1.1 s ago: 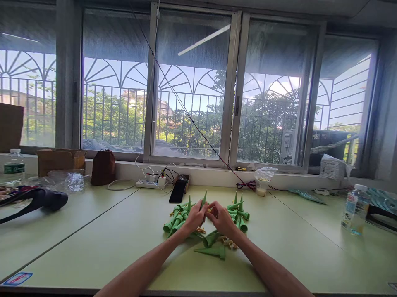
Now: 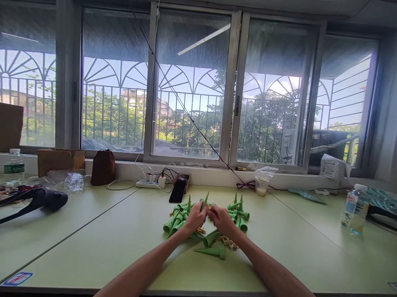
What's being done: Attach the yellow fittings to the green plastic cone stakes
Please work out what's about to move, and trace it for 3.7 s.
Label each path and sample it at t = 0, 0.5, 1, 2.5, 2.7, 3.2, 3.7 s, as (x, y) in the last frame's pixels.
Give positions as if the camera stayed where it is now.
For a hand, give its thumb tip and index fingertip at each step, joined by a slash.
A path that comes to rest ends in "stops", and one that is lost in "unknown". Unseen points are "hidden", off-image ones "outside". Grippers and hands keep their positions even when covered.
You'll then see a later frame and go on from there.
green plastic cone stake: (204, 204) (204, 204) (205, 204) (224, 203) stops
right hand: (209, 211)/(210, 217) (209, 213)/(211, 217) (210, 211)/(213, 220) (226, 198)/(224, 201) (226, 198)/(224, 202) (227, 198)/(225, 200) (226, 198)/(223, 197)

